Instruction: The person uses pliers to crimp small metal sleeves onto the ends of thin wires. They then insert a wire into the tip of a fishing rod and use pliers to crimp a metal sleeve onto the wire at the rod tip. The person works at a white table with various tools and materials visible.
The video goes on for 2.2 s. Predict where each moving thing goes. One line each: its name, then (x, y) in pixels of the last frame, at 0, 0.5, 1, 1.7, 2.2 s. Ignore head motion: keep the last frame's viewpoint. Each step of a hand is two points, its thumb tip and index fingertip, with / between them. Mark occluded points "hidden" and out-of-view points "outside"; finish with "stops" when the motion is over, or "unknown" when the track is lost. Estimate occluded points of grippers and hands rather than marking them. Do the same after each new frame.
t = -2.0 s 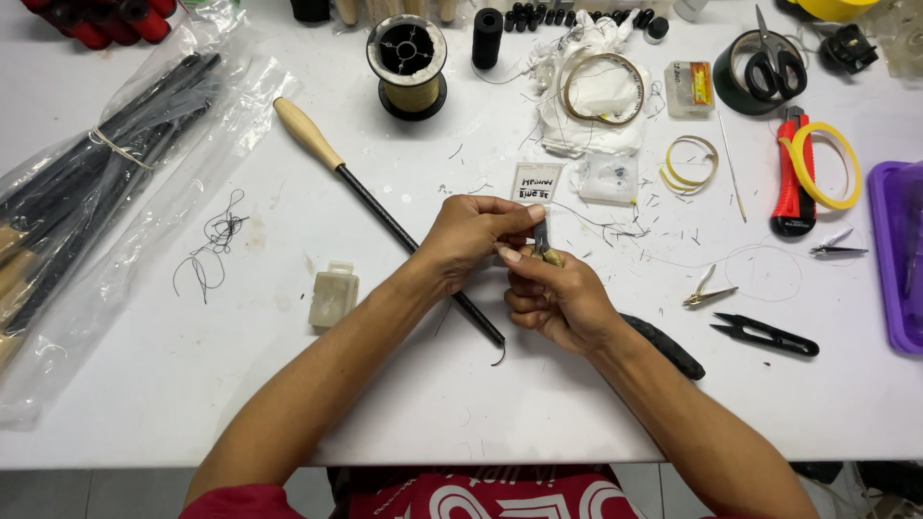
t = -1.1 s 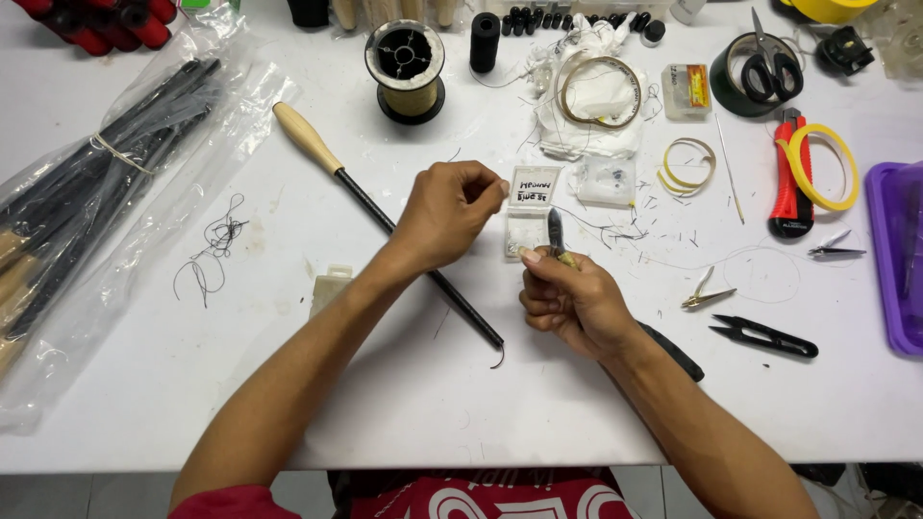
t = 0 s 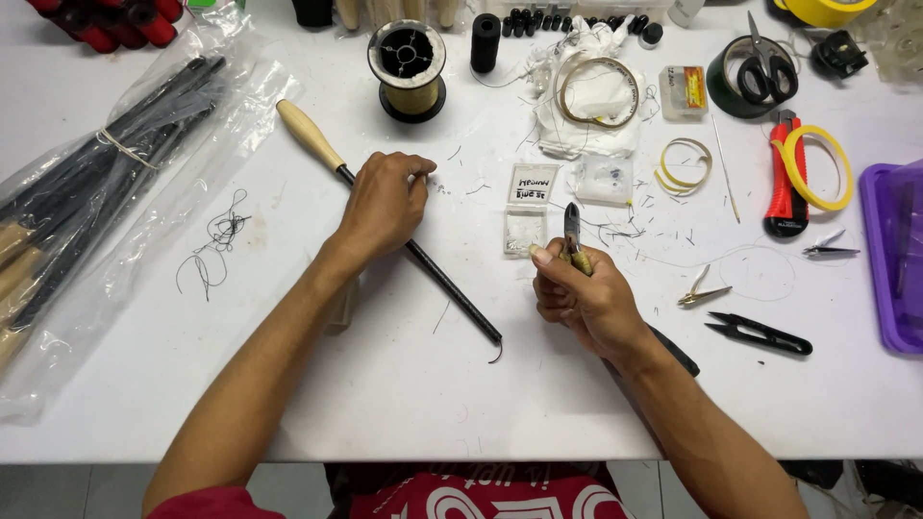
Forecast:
small yellow and black cutting pliers: (575, 248) (584, 249) (637, 280) (532, 385) (579, 399)
small yellowish translucent box: (343, 307) (343, 307) (321, 321) (488, 383) (533, 391)
left hand: (415, 181)/(431, 168) (401, 185)/(408, 165) (345, 313)/(326, 272) (485, 349)/(475, 292) (528, 370)/(517, 314)
right hand: (537, 254)/(545, 271) (547, 249)/(547, 269) (608, 274)/(579, 251) (470, 414)/(485, 293) (520, 399)/(521, 326)

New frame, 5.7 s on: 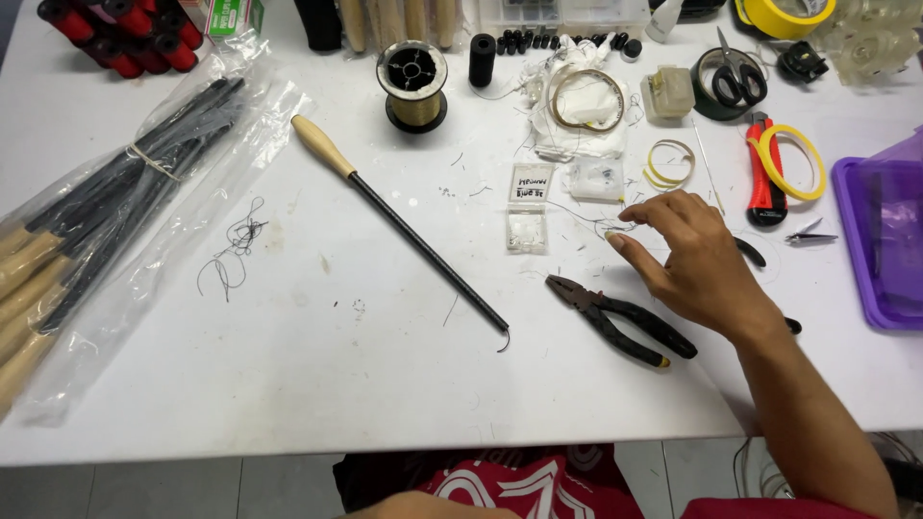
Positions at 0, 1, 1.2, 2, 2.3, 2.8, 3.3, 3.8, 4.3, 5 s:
left hand: outside (393, 219)/(396, 203) (400, 223)/(401, 204) (438, 324)/(449, 314) (458, 344)/(461, 335) (430, 301)/(433, 264) (445, 306)/(441, 300) (424, 276)/(421, 277) (443, 299)/(436, 304) (398, 241)/(398, 247)
right hand: (616, 243)/(624, 220) (578, 240)/(581, 237) (585, 237)/(586, 236) (581, 243)/(587, 242) (576, 245)/(584, 243) (580, 245)/(586, 243) (576, 247)/(582, 244) (579, 246)/(586, 241) (577, 245)/(584, 242) (675, 187)/(673, 194)

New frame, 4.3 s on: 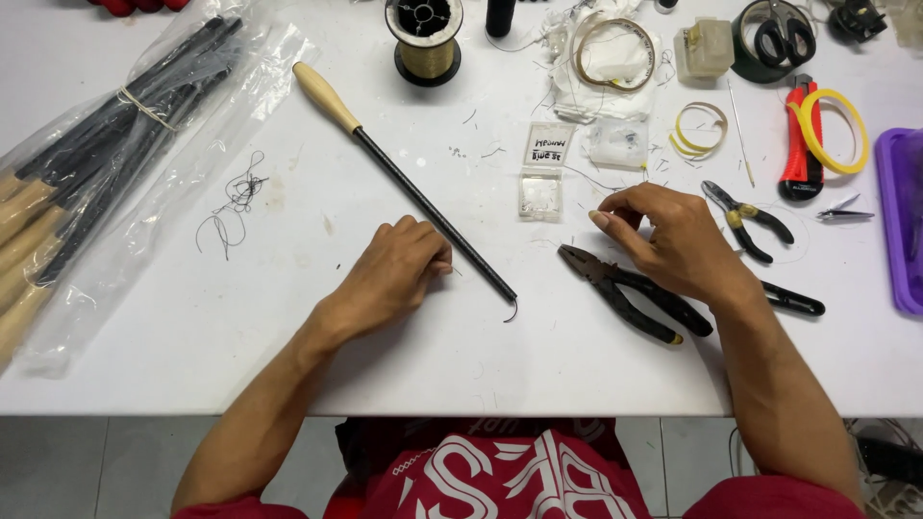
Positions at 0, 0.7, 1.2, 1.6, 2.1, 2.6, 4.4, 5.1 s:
clear hinged box with handwritten label: (542, 172) (542, 172) (542, 172) (543, 170) (536, 158) (542, 174) (541, 196) (544, 196)
left hand: (450, 264)/(442, 269) (404, 200)/(404, 207) (486, 184)/(479, 153) (539, 145)/(540, 123) (527, 125)/(529, 111) (542, 189)/(545, 150) (536, 219)/(541, 184) (538, 217)/(542, 180)
right hand: (595, 212)/(603, 209) (708, 151)/(704, 160) (679, 160)/(679, 156) (675, 164)/(673, 162) (669, 168)/(669, 166) (666, 166)/(665, 165) outside/(707, 13) (820, 235)/(819, 219)

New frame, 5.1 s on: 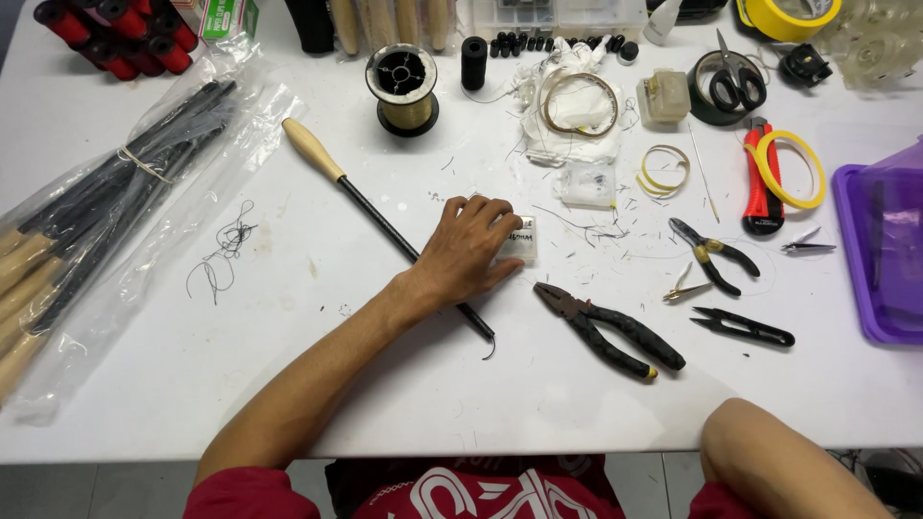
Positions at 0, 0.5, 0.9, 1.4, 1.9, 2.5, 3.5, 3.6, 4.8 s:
clear hinged box with handwritten label: (518, 242) (517, 243) (528, 235) (535, 294) (745, 147) (728, 151) (725, 160) stops
left hand: (516, 260)/(518, 226) (517, 266)/(519, 222) (535, 262)/(532, 200) (540, 336)/(533, 260) (421, 236)/(422, 241) (421, 237)/(410, 211) (619, 435)/(684, 420) (601, 424)/(639, 374) (403, 244)/(414, 243)

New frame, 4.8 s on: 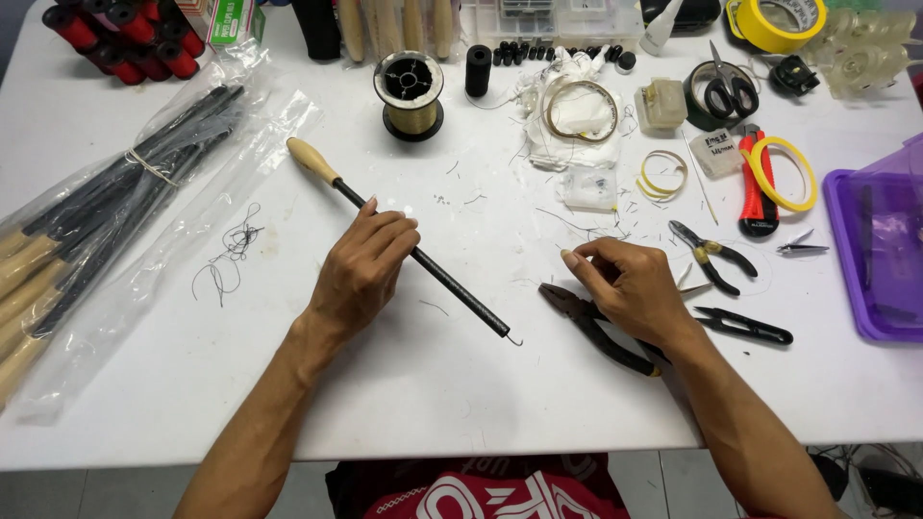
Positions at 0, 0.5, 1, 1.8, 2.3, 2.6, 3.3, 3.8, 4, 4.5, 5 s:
black fishing rod with wooden handle: (395, 234) (409, 247) (453, 281) (507, 223) (516, 207) (520, 198) (520, 191) stops
left hand: (405, 240)/(417, 239) (433, 258)/(439, 264) (480, 288)/(469, 298) (505, 220)/(522, 221) (484, 205)/(531, 171) (523, 259)/(529, 226) (559, 284)/(564, 270) (564, 281)/(566, 261) (563, 274)/(566, 259) (566, 275)/(569, 258) (563, 275)/(562, 256)
right hand: (570, 253)/(574, 260) (560, 263)/(564, 268) (559, 266)/(562, 269) (549, 288)/(550, 256) (534, 277)/(541, 254) (540, 271)/(556, 245) (557, 264)/(557, 237) (561, 259)/(558, 225) (573, 252)/(558, 224) (582, 249)/(558, 226) (585, 243)/(557, 226)

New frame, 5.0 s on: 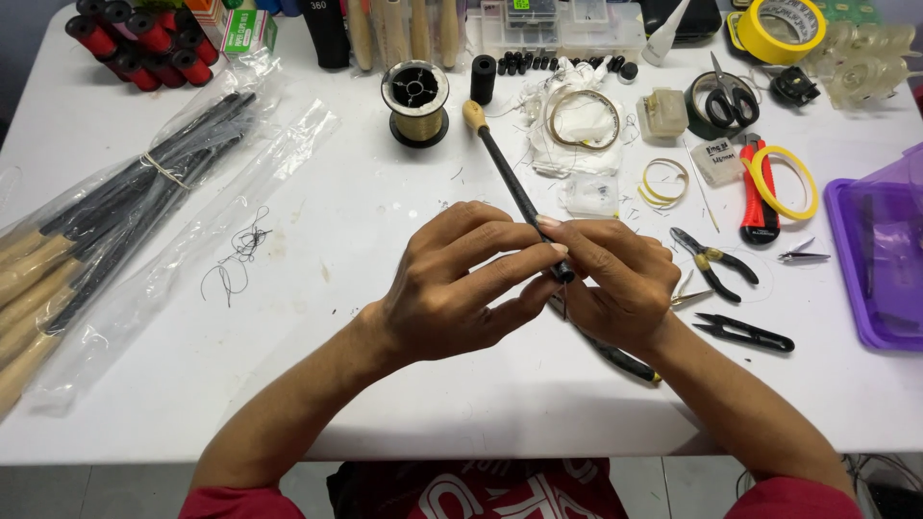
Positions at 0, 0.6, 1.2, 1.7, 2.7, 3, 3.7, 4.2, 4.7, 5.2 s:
black fishing rod with wooden handle: (515, 187) (512, 186) (513, 184) (514, 183) (512, 184) (518, 192) (547, 195) (530, 242) (434, 377) (421, 369)
left hand: (556, 272)/(555, 253) (555, 267)/(551, 252) (557, 266)/(553, 249) (555, 265)/(554, 249) (554, 266)/(553, 250) (561, 279)/(559, 263) (652, 317)/(661, 316) (738, 285)/(753, 290) (573, 265)/(550, 261) (476, 257)/(472, 258)
right hand: (581, 244)/(553, 227) (565, 255)/(565, 211) (563, 249)/(570, 230) (558, 255)/(570, 211) (558, 239)/(566, 197) (545, 250)/(545, 186) (557, 261)/(529, 231) (531, 282)/(506, 289) (486, 312)/(468, 374) (485, 341)/(463, 333)

